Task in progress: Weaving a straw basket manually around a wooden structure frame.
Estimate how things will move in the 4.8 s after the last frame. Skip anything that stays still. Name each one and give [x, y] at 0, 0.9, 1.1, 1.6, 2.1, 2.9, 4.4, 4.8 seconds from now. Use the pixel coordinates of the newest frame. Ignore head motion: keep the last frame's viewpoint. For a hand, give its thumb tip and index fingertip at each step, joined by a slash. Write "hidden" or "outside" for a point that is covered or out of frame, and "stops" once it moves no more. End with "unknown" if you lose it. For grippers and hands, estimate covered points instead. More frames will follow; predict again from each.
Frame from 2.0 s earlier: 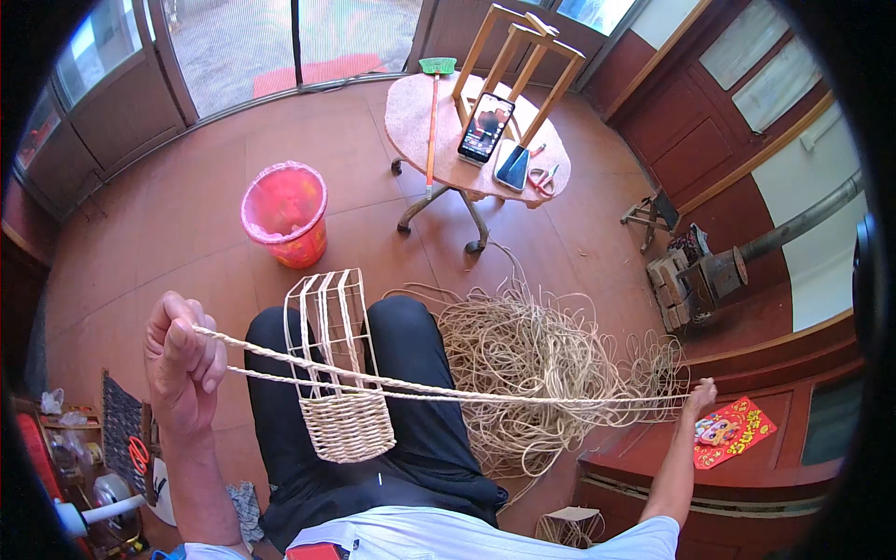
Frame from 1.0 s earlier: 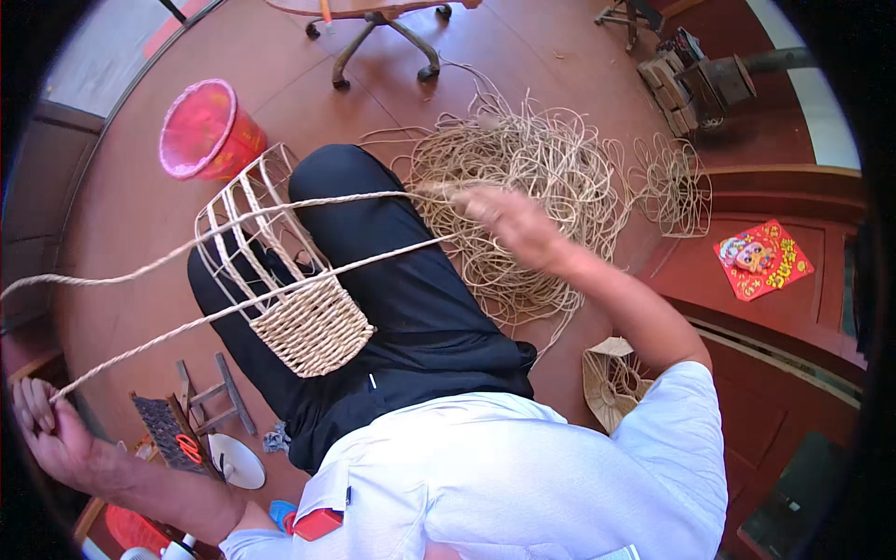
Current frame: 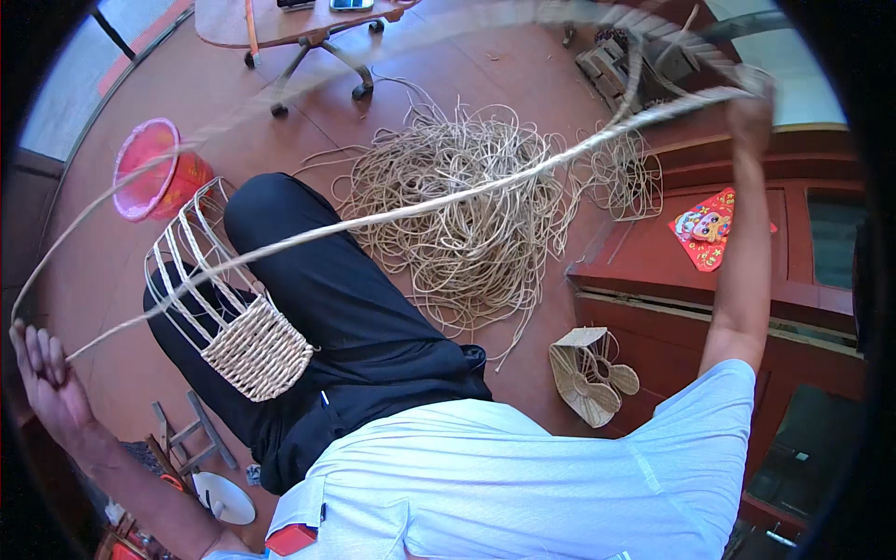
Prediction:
long twisted straw cord: [392, 214] [403, 260] [429, 199] [308, 267] [325, 366] [265, 283] [245, 301] [245, 300]
left hand: [19, 338]/[29, 366] [398, 282]/[362, 180] [361, 330]/[368, 321] [257, 362]/[271, 365] [317, 379]/[318, 375] [203, 339]/[219, 341] [230, 312]/[229, 306] [230, 308]/[228, 302]
right hand: [745, 85]/[747, 73] [430, 286]/[406, 257] [551, 75]/[543, 94] [556, 108]/[555, 93] [336, 370]/[318, 355] [290, 269]/[296, 262] [260, 290]/[255, 285] [255, 298]/[261, 290]

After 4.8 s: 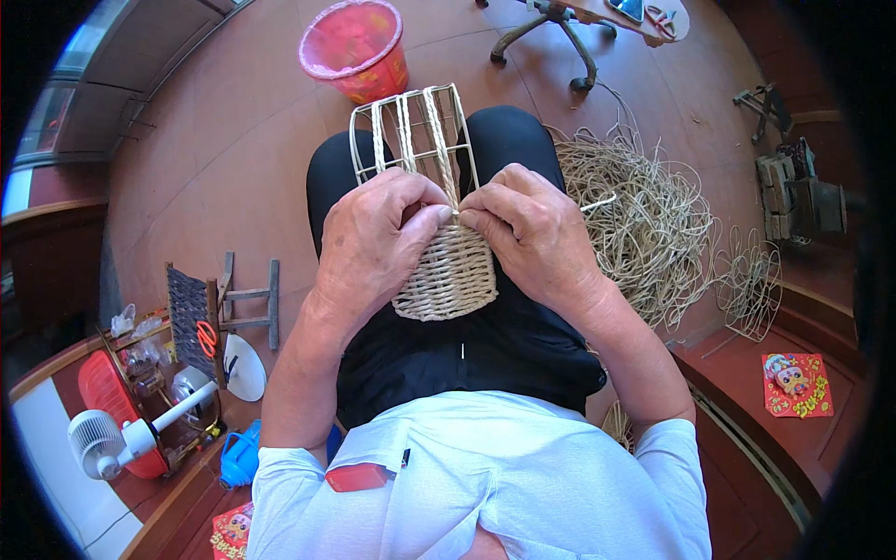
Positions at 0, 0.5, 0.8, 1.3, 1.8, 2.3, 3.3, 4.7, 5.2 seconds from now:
long twisted straw cord: [456, 213] [459, 207] [460, 210] [462, 209] [485, 218] [496, 208] [502, 213] [502, 150] [516, 152]
left hand: [436, 210]/[433, 204] [449, 182]/[437, 186] [447, 184]/[435, 195] [446, 194]/[446, 198] [439, 222]/[440, 212] [451, 232]/[455, 208] [447, 224]/[454, 207] [462, 214]/[458, 205] [472, 233]/[469, 222]
right hand: [471, 217]/[477, 213] [474, 212]/[479, 208] [473, 213]/[480, 210] [472, 208]/[483, 205] [503, 207]/[496, 193] [504, 218]/[497, 194] [525, 218]/[523, 207] [477, 210]/[477, 175] [484, 210]/[470, 176]

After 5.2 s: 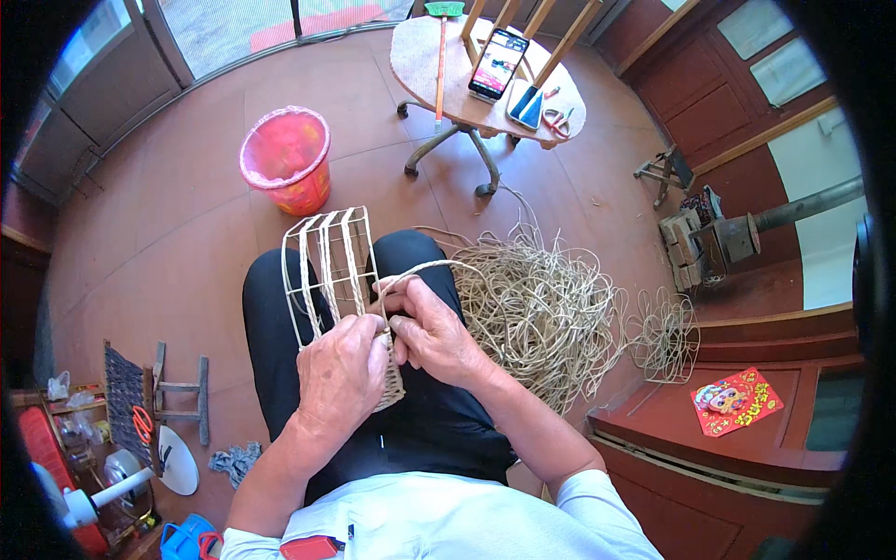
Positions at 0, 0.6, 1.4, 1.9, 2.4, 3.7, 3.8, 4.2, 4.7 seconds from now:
long twisted straw cord: [417, 267] [407, 278] [476, 289] [390, 297] [525, 314] [513, 303] [528, 298] [405, 285] [408, 283]
left hand: [382, 340]/[379, 330] [400, 330]/[394, 314] [372, 317]/[361, 323] [363, 321]/[348, 330] [369, 326]/[356, 332] [365, 325]/[352, 334] [364, 325]/[351, 334] [364, 322]/[350, 331] [365, 309]/[356, 309]
right hand: [392, 319]/[379, 290] [441, 303]/[442, 267] [611, 322]/[610, 309] [410, 332]/[410, 319] [727, 353]/[731, 357] [654, 315]/[661, 313] [667, 326]/[676, 326] [494, 335]/[485, 314] [382, 349]/[375, 315]

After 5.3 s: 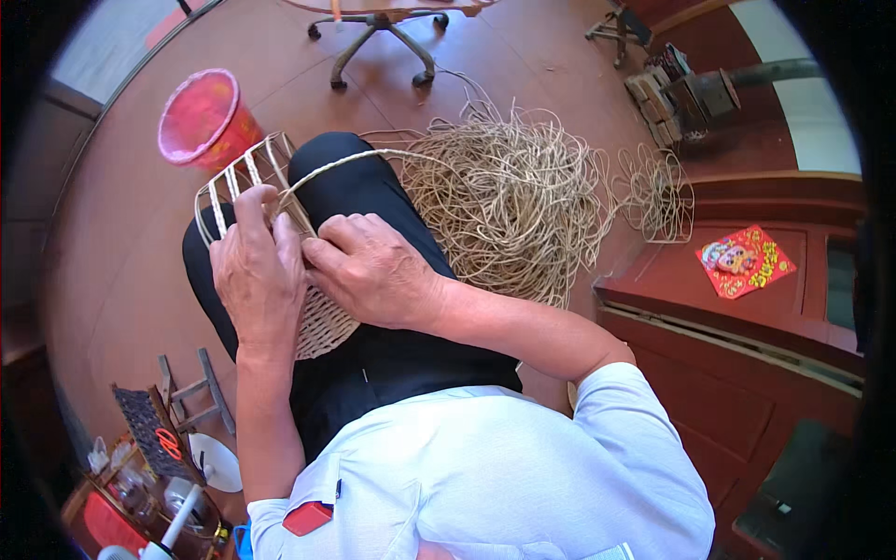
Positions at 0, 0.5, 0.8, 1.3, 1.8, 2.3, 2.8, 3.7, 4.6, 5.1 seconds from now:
long twisted straw cord: [329, 165] [293, 232] [262, 251] [259, 203] [273, 214] [244, 270] [243, 284] [252, 273] [192, 300] [244, 273]
left hand: [280, 217]/[268, 192] [265, 283]/[245, 238] [228, 286]/[220, 274] [246, 236]/[242, 234] [271, 264]/[257, 255] [209, 285]/[214, 267] [201, 287]/[206, 276] [233, 287]/[228, 280] [127, 335]/[134, 341] [220, 286]/[219, 288]
right hand: [320, 276]/[314, 252] [325, 271]/[317, 247] [314, 293]/[281, 269] [306, 310]/[283, 270] [303, 313]/[282, 276] [303, 305]/[281, 274] [260, 299]/[277, 294] stops

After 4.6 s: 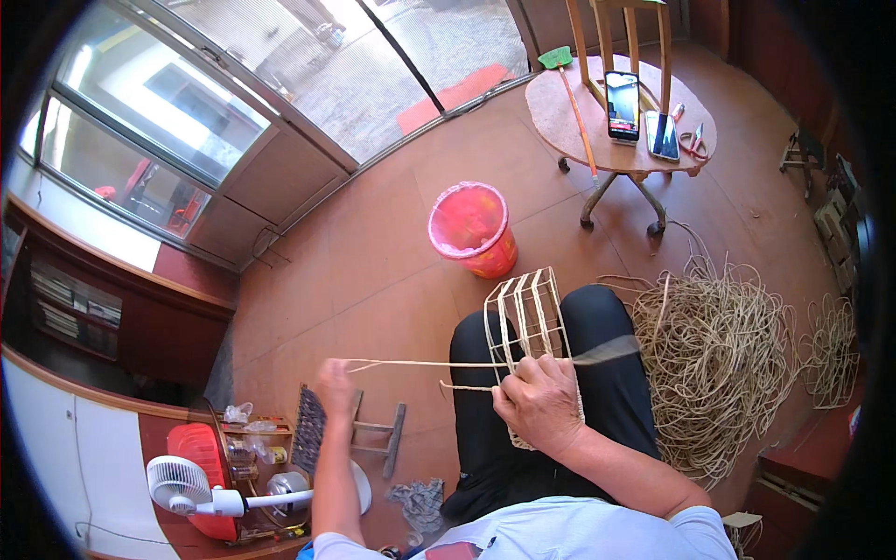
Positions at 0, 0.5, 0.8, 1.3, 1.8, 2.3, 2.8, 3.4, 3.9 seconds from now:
long twisted straw cord: [427, 364] [494, 365] [416, 370] [470, 361] [517, 354] [420, 368] [475, 379] [480, 353] [475, 359]
left hand: [356, 359]/[358, 366] [471, 366]/[468, 368] [344, 361]/[344, 361] [414, 364]/[413, 370] [485, 370]/[484, 358] [317, 382]/[312, 391] [371, 381]/[374, 381] [501, 382]/[506, 361] [506, 375]/[496, 346]
right hand: [502, 389]/[518, 396] [505, 387]/[518, 392] [503, 392]/[517, 396] [501, 384]/[515, 390] [502, 388]/[516, 394] [500, 386]/[513, 392] [508, 384]/[521, 390] [517, 381]/[523, 375] [512, 367]/[524, 367]

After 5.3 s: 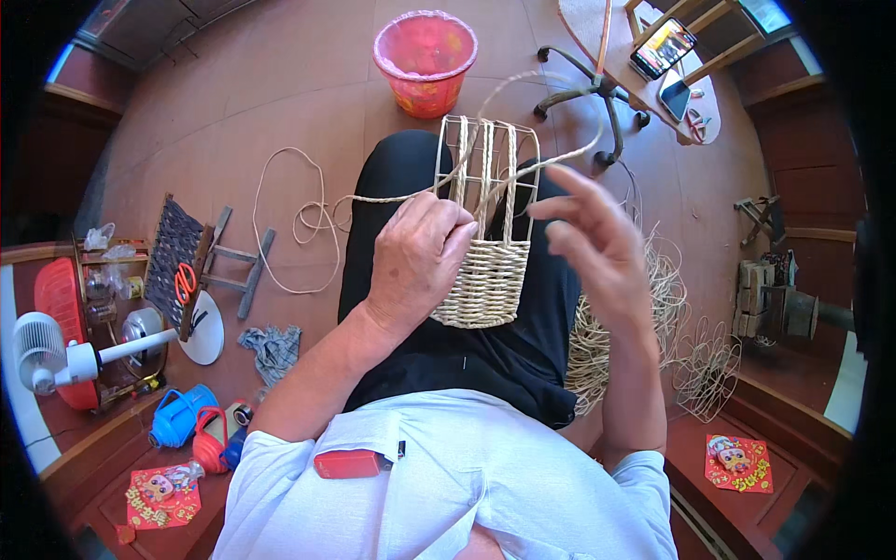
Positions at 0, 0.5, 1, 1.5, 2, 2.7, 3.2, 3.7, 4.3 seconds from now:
long twisted straw cord: [539, 165] [536, 154] [520, 200] [565, 195] [519, 124] [531, 206] [594, 234] [573, 260] [625, 251]
left hand: [469, 227]/[461, 224] [461, 243]/[467, 231] [461, 244]/[470, 226] [484, 261]/[512, 229] [506, 265]/[514, 235] [506, 264]/[516, 235] [540, 247]/[539, 244] [529, 256]/[528, 255] [524, 252]/[521, 248]
right hand: [563, 219]/[561, 165] [494, 218]/[485, 146] [546, 225]/[540, 192] [612, 203]/[605, 190] [548, 184]/[552, 158] [542, 238]/[555, 207] [664, 257]/[669, 239] [666, 246]/[680, 223] [749, 313]/[752, 306]

